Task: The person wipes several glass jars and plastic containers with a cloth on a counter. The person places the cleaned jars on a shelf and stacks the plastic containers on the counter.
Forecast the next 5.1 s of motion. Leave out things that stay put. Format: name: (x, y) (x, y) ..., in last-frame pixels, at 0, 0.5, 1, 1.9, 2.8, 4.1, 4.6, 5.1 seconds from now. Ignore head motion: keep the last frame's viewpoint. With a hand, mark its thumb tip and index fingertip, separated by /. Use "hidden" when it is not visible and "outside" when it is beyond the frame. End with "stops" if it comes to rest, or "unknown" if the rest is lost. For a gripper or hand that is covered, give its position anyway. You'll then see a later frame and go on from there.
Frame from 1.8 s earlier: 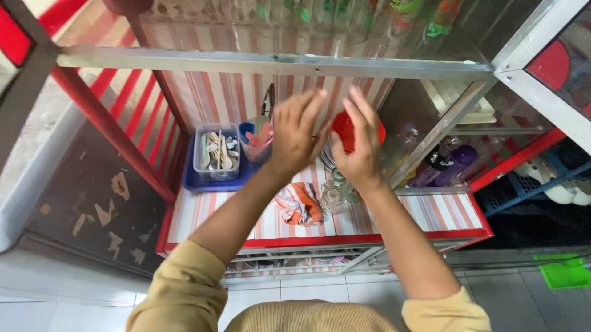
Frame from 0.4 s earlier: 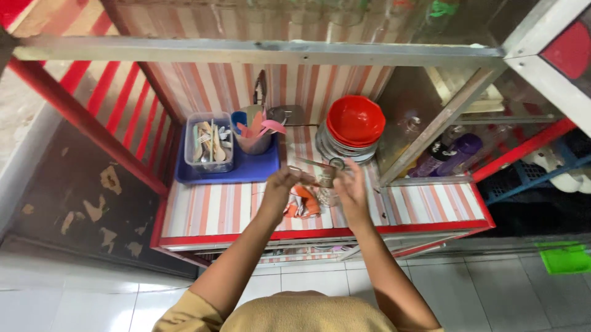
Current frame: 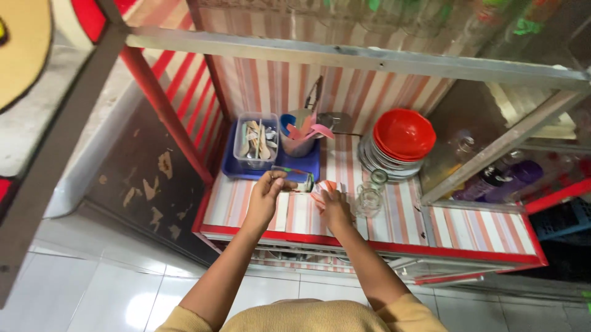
orange and white striped cloth: (326, 192) (274, 180) (276, 168) (311, 170) (316, 192) (303, 201) stops
tall glass with flower print: (294, 181) hidden hidden (300, 204) (295, 190) (281, 89) outside outside
left hand: (281, 180)/(287, 175) (284, 201)/(291, 193) (273, 187)/(275, 181) (282, 181)/(303, 194) (310, 218)/(291, 175) (294, 120)/(260, 52) outside outside
right hand: (317, 206)/(321, 190) (286, 193)/(280, 168) (275, 193)/(281, 166) (313, 172)/(325, 161) (300, 166)/(313, 178) (265, 130)/(302, 55) (280, 25)/outside (286, 23)/outside

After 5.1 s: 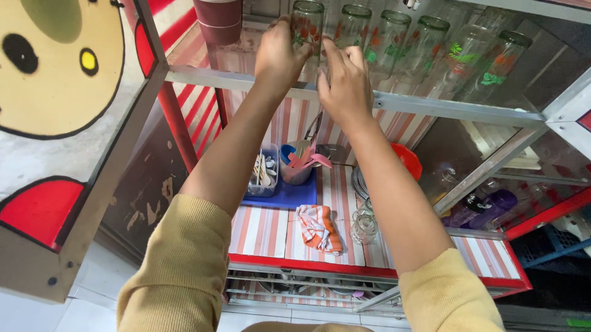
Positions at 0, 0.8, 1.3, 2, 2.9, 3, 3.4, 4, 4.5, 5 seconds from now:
orange and white striped cloth: (319, 229) (319, 229) (319, 229) (319, 229) (319, 229) (319, 229) (319, 212) (299, 198) (309, 183) (284, 190)
tall glass with flower print: (307, 28) (314, 26) (314, 50) stops
tall glass with flower print: hidden hidden hidden (369, 203) (322, 194) (315, 195) (288, 202) (309, 225) (300, 192) (302, 202)
left hand: (309, 48)/(296, 27) (311, 53)/(294, 20) (337, 93)/(337, 71) (354, 227)/(350, 199) (307, 192)/(313, 192) (299, 195)/(302, 195) (277, 207)/(281, 204) (296, 218)/(303, 216) (281, 197)/(286, 194) (283, 208)/(288, 201)
right hand: (324, 71)/(325, 38) (325, 72)/(327, 45) (335, 111)/(338, 82) (363, 200)/(380, 192) (333, 194)/(336, 181) (326, 198)/(330, 181) (319, 215)/(320, 199) (299, 202)/(304, 208) (318, 186)/(321, 204) (299, 213)/(290, 192)

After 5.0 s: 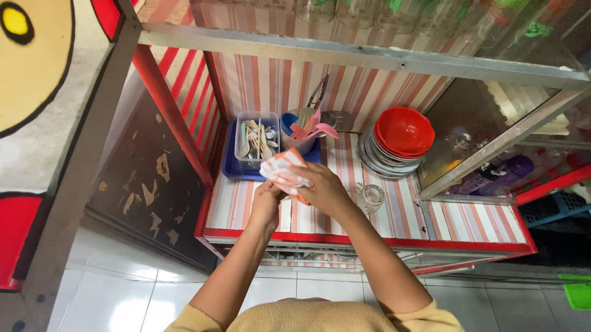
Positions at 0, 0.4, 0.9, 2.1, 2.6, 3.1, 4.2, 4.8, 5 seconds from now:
orange and white striped cloth: (285, 172) (317, 162) (316, 166) (325, 197) (330, 192) stops
tall glass with flower print: (304, 180) (307, 187) (299, 202) (317, 185) (301, 168) (298, 87) outside hidden hidden
left hand: (284, 185)/(288, 178) (283, 180)/(288, 178) (294, 176)/(311, 185) (318, 199)/(307, 168) (308, 184)/(287, 166) (321, 112)/(284, 61) outside outside (314, 22)/outside
right hand: (300, 192)/(291, 170) (328, 160)/(315, 165) (314, 172)/(320, 156) (331, 173)/(320, 176) (315, 186)/(318, 151) (299, 102)/(328, 56) (301, 25)/outside (313, 35)/(298, 3) (357, 80)/(356, 52)

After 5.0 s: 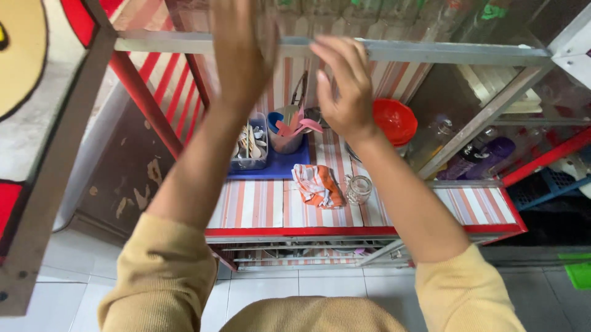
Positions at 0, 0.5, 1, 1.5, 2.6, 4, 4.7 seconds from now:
orange and white striped cloth: (318, 185) (318, 185) (318, 185) (307, 182) (312, 164) (315, 154) (310, 198)
clear glass mug with handle: (357, 189) (352, 189) (335, 182) (272, 182) (286, 161) (298, 184) (293, 189)
left hand: (274, 22)/outside (338, 189)/(337, 164) (320, 184)/(320, 179) (263, 190)/(268, 187) (269, 172)/(279, 165) (310, 187)/(283, 157) (288, 205)/(293, 172)
right hand: (319, 72)/(312, 46) (346, 193)/(357, 170) (344, 183)/(350, 166) (298, 202)/(308, 169) (310, 180)/(309, 169) (318, 159)/(317, 148) (307, 199)/(304, 197)

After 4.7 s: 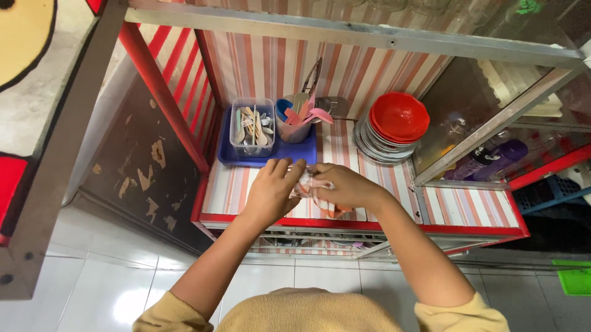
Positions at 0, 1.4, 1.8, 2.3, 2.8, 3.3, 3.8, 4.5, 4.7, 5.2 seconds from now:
clear glass mug with handle: (301, 182) (289, 159) (296, 176) (332, 135) (356, 48) outside outside outside outside outside
left hand: (295, 198)/(303, 164) (312, 180)/(279, 145) (299, 170)/(286, 165) (308, 132)/(312, 121) (340, 91)/(313, 4) (294, 39)/outside (275, 14)/outside (262, 12)/outside (261, 12)/outside (252, 5)/outside
right hand: (317, 194)/(313, 191) (329, 180)/(321, 183) (317, 195)/(315, 157) (315, 164)/(349, 112) (319, 87)/(380, 3) (310, 6)/outside outside (293, 5)/outside (293, 11)/outside (291, 18)/outside

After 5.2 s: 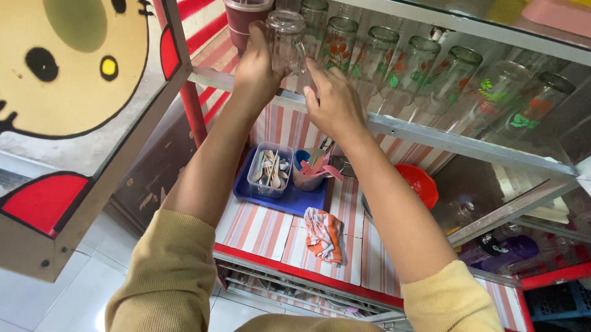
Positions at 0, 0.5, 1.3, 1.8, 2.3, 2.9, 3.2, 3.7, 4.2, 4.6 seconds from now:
orange and white striped cloth: (323, 234) (323, 234) (323, 234) (323, 234) (323, 234) (323, 234) (323, 234) (323, 234) (320, 222) (312, 219)
clear glass mug with handle: (287, 42) (293, 45) (305, 47) (298, 55) stops
left hand: (283, 71)/(261, 26) (287, 73)/(271, 31) (289, 72)/(278, 54) (292, 67)/(282, 66) (296, 77)/(296, 50) (295, 78)/(291, 47) (299, 74)/(293, 41) (311, 191)/(318, 169) (307, 240)/(315, 221) (311, 229)/(309, 210)
right hand: (310, 91)/(310, 58) (317, 86)/(316, 58) (326, 83)/(325, 58) (325, 83)/(321, 63) (315, 81)/(320, 54) (312, 79)/(316, 57) (311, 79)/(313, 55) (314, 185)/(316, 164) (314, 242)/(322, 223) (323, 238)/(318, 221)

